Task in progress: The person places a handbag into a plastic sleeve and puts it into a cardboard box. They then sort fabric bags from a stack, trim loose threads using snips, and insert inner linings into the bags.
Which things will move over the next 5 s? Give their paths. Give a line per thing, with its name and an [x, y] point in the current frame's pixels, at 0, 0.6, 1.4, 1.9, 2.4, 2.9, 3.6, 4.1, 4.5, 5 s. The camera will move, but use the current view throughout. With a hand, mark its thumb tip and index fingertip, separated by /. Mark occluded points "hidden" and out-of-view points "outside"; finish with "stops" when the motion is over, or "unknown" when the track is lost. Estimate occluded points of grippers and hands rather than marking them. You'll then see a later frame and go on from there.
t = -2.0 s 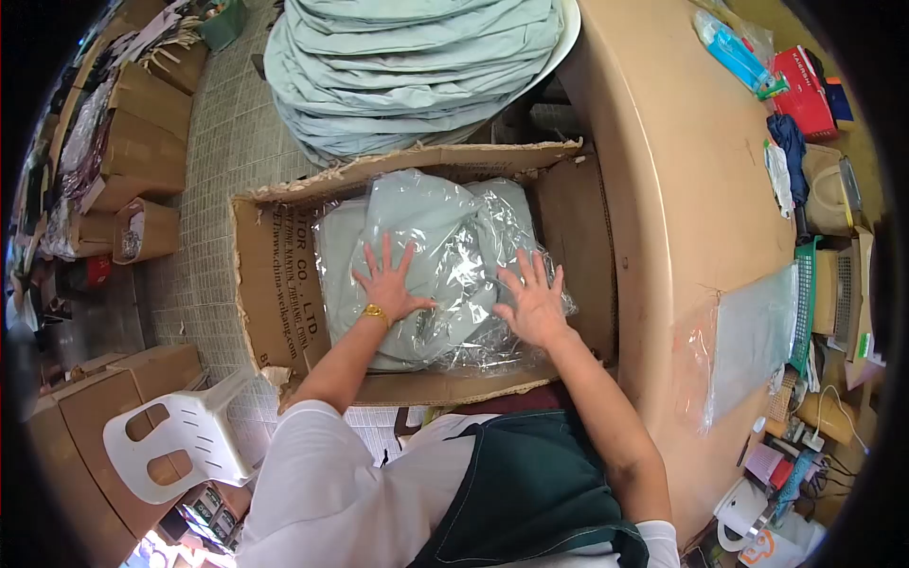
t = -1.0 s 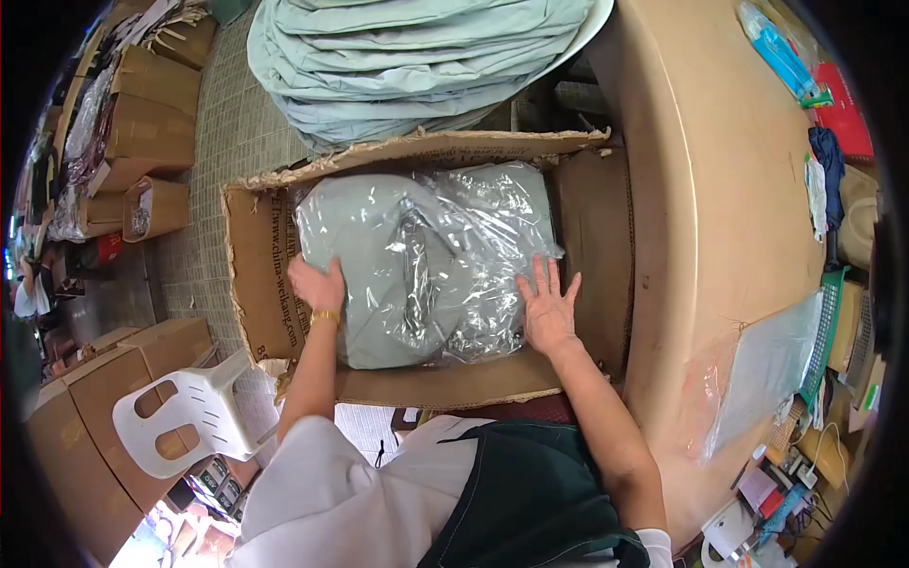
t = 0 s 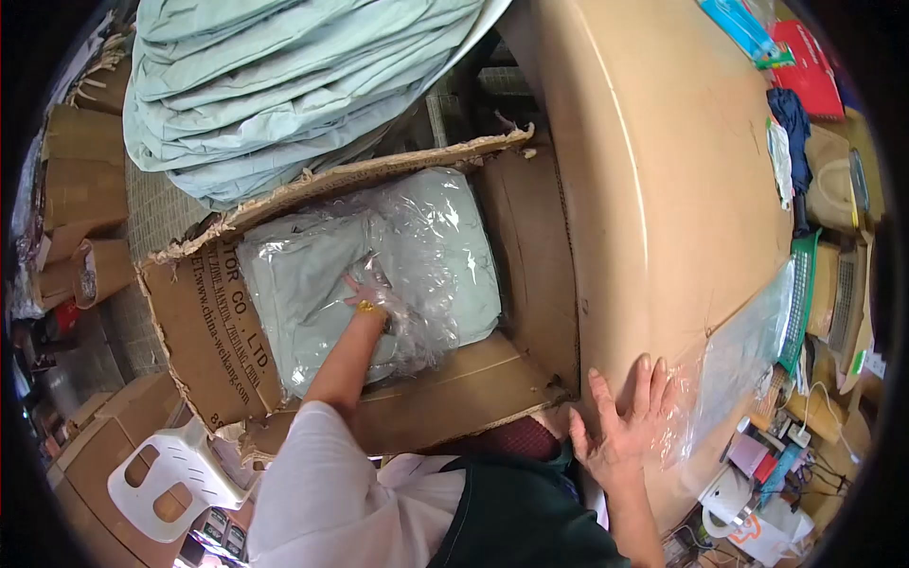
plastic-wrapped bundle of green fabric bags: [366, 284] [366, 292] [393, 305] stops
left hand: [402, 297]/[383, 273] [448, 316]/[439, 279] outside outside outside outside unknown
right hand: [580, 413]/[595, 375] [583, 418]/[601, 385] [595, 291]/[622, 235] [596, 288]/[621, 231] [600, 280]/[620, 227] unknown

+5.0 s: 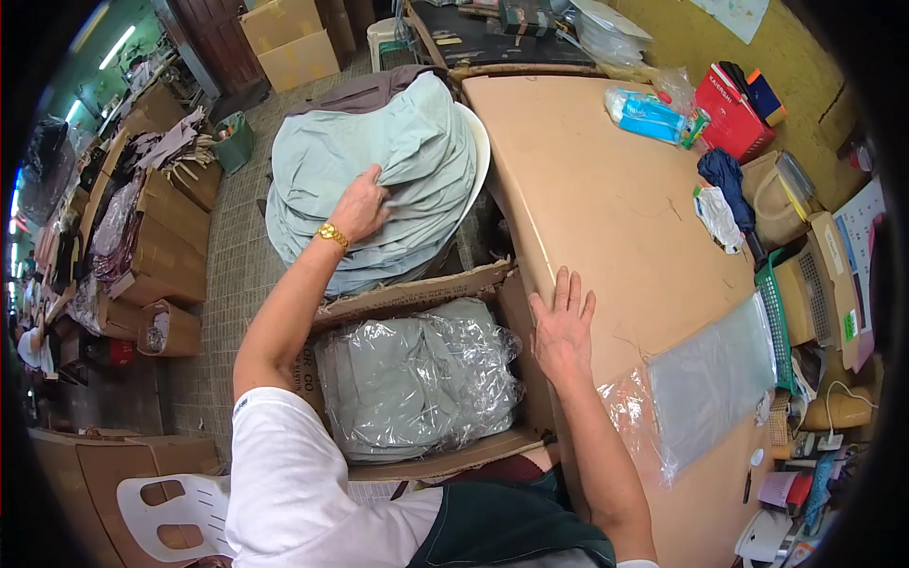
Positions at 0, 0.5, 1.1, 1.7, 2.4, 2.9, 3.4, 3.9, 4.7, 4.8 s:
bunch of green and brown fabric bags: [381, 139] [371, 123] [375, 123] [376, 126] [370, 54] [685, 258] [684, 307] [682, 299] [665, 269] [665, 269]
bunch of green and brown fabric bags: hidden hidden hidden hidden [395, 167] [395, 167] [395, 167] [395, 167] [372, 145] [374, 142]
left hand: [392, 207]/[386, 195] [358, 166]/[370, 167] [369, 164]/[363, 164] [371, 179]/[373, 177] [338, 25]/[332, 28] [749, 243]/[733, 240] [741, 463]/[762, 444] [592, 348]/[607, 341] [366, 182]/[362, 159] [394, 181]/[398, 158]

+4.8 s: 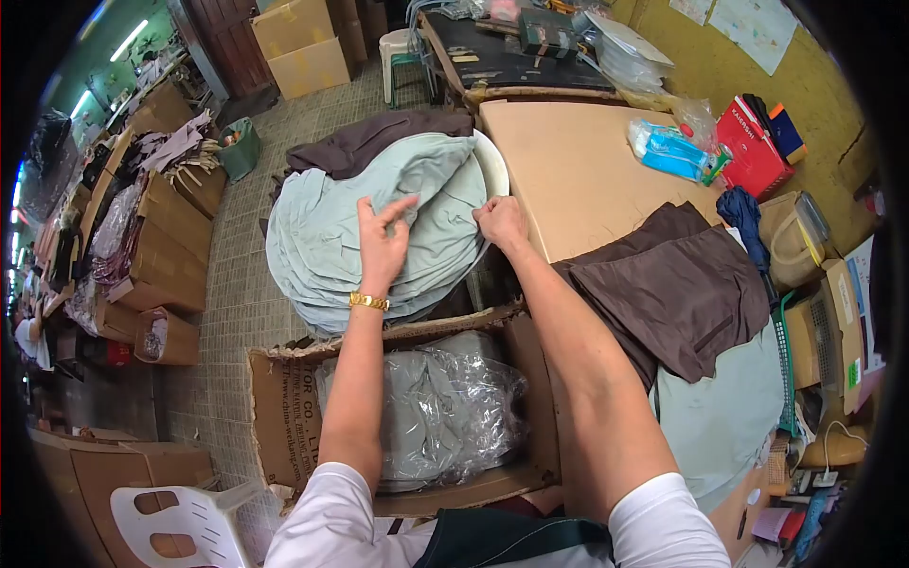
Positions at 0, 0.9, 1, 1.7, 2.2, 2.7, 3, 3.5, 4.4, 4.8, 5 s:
bunch of green and brown fabric bags: [386, 182] [380, 147] [394, 159] [380, 177] [382, 169] [381, 166] [385, 174] [390, 162] [395, 163] [407, 190] [418, 235]
left hand: [407, 223]/[412, 198] [378, 146]/[372, 158] [406, 171]/[397, 171] [405, 203]/[402, 211] [391, 198]/[391, 201] [393, 200]/[384, 212] [391, 205]/[390, 208] [391, 193]/[386, 194] [412, 209]/[396, 192] [428, 259]/[435, 230] [464, 376]/[477, 346]
right hand: [478, 214]/[482, 214] [463, 227]/[463, 218] [459, 224]/[463, 218] [470, 236]/[466, 228] [463, 199]/[477, 200] [468, 218]/[469, 218] [480, 239]/[480, 237] [493, 249]/[482, 236] [478, 209]/[478, 209] [450, 258]/[449, 251] [471, 266]/[471, 261]

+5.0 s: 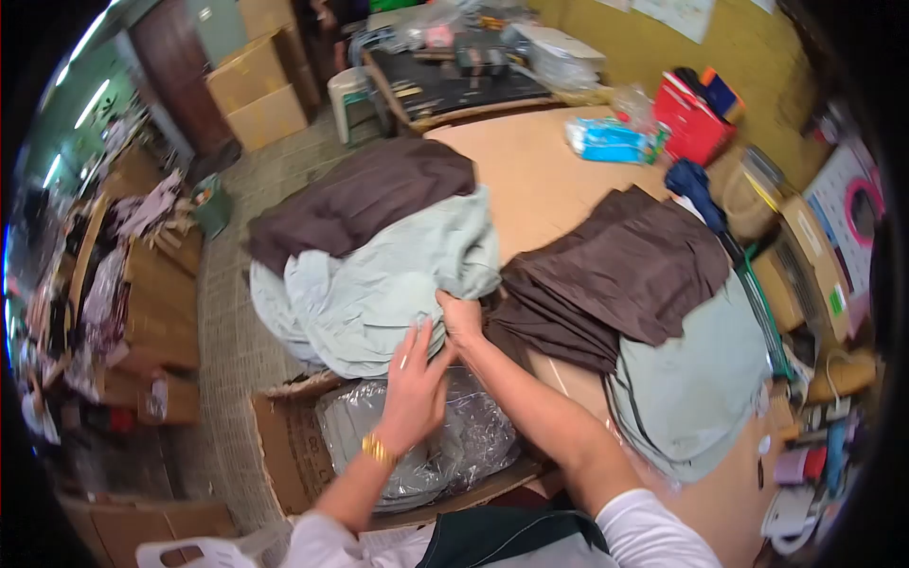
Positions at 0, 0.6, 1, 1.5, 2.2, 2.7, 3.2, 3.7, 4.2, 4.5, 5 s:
bunch of green and brown fabric bags: [384, 263] [606, 188] [659, 320] [664, 305] [669, 282] stops
bunch of green and brown fabric bags: hidden [343, 245] [343, 245] [343, 245] [343, 245] [320, 221] [350, 227] [322, 231] stops
left hand: [437, 374]/[442, 345] [486, 218]/[513, 204] [641, 351]/[628, 350] [612, 279]/[591, 259] [398, 299]/[394, 273] [304, 285]/[306, 275] [366, 283]/[359, 266] [314, 287]/[322, 280] [312, 283]/[324, 276] [313, 284]/[326, 276] [308, 291]/[321, 275]
right hand: [432, 280]/[433, 277] [815, 208]/[796, 200] [739, 388]/[760, 396] [754, 362]/[756, 358] [492, 399]/[487, 385] [432, 301]/[431, 292] [384, 249]/[390, 256] [404, 258]/[416, 251] [396, 256]/[399, 259] [410, 257]/[415, 260] [404, 264]/[410, 275]

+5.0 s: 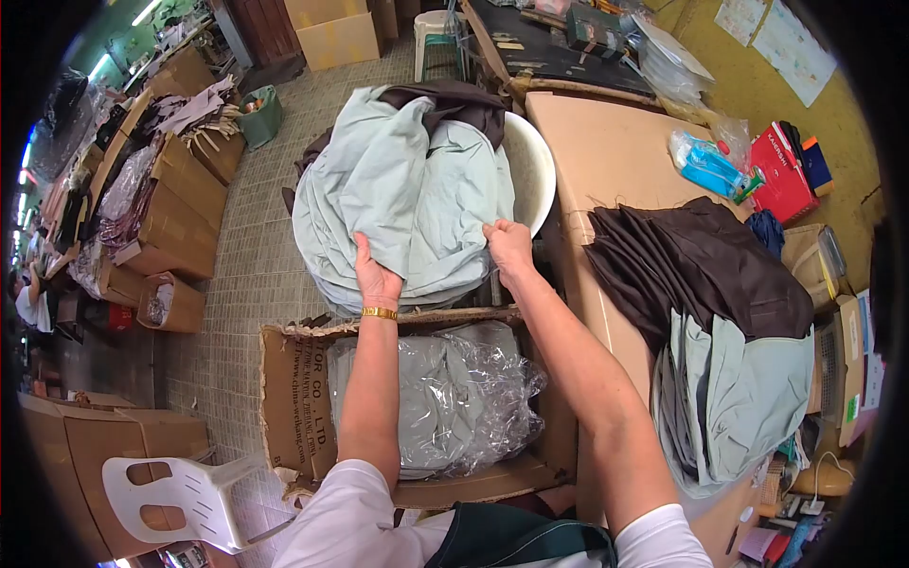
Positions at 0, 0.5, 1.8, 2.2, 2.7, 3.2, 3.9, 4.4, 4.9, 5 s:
bunch of green and brown fabric bags: [391, 163] [401, 165] [387, 153] [397, 143] [417, 193] [499, 80] [736, 330] [743, 321] stops
left hand: [364, 230]/[381, 215] [386, 229]/[393, 224] [360, 216]/[366, 206] [377, 195]/[368, 178] [467, 320]/[479, 280] [417, 208]/[430, 177] [720, 479]/[722, 466] [708, 477]/[720, 467] [462, 259]/[451, 251] [467, 272]/[457, 254]
right hand: [482, 227]/[486, 241] [453, 217]/[455, 229] [500, 209]/[513, 213] [468, 192]/[477, 206] [471, 249]/[494, 243] [727, 102]/[717, 52] [780, 376]/[802, 368] [723, 380]/[739, 344] [510, 266]/[513, 246] [481, 246]/[499, 228]

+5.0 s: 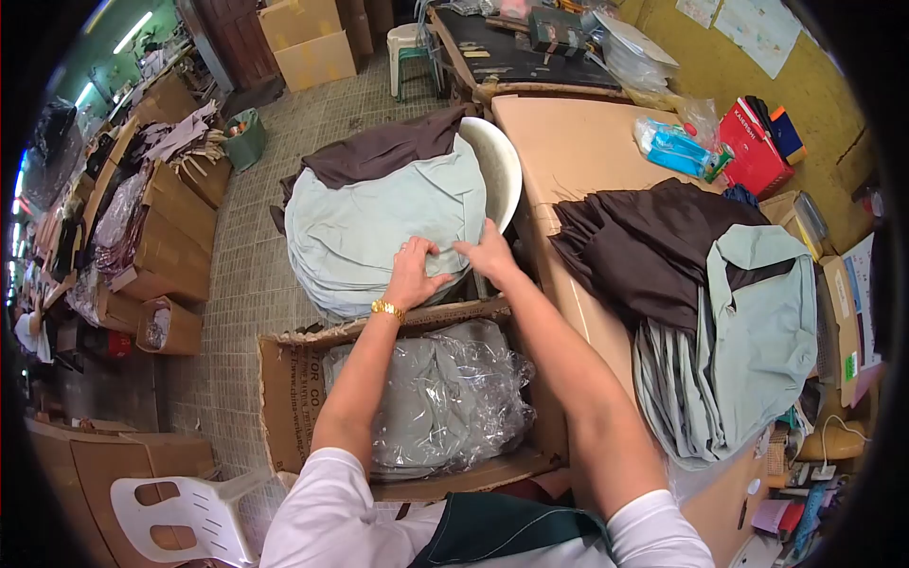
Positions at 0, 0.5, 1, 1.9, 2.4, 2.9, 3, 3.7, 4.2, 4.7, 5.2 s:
bunch of green and brown fabric bags: [386, 199] [373, 184] [396, 182] [394, 154] [360, 154] [389, 155] [407, 167] [402, 191] [400, 233] [759, 239] [724, 302]
left hand: [444, 269]/[432, 253] [350, 227]/[352, 227] [458, 233]/[433, 205] [404, 223]/[412, 218] [341, 201]/[361, 207] [394, 209]/[386, 213] [432, 213]/[417, 209] [417, 258]/[417, 235] [346, 363]/[411, 339] [734, 352]/[734, 331] [716, 397]/[715, 383]
right hand: [455, 244]/[472, 226] [472, 210]/[482, 206] [459, 215]/[470, 212] [455, 213]/[452, 214] [455, 213]/[463, 203] [455, 208]/[458, 217] [455, 210]/[459, 220] [486, 203]/[463, 221] [470, 226]/[473, 210] [855, 315]/[850, 305] [712, 352]/[732, 311]

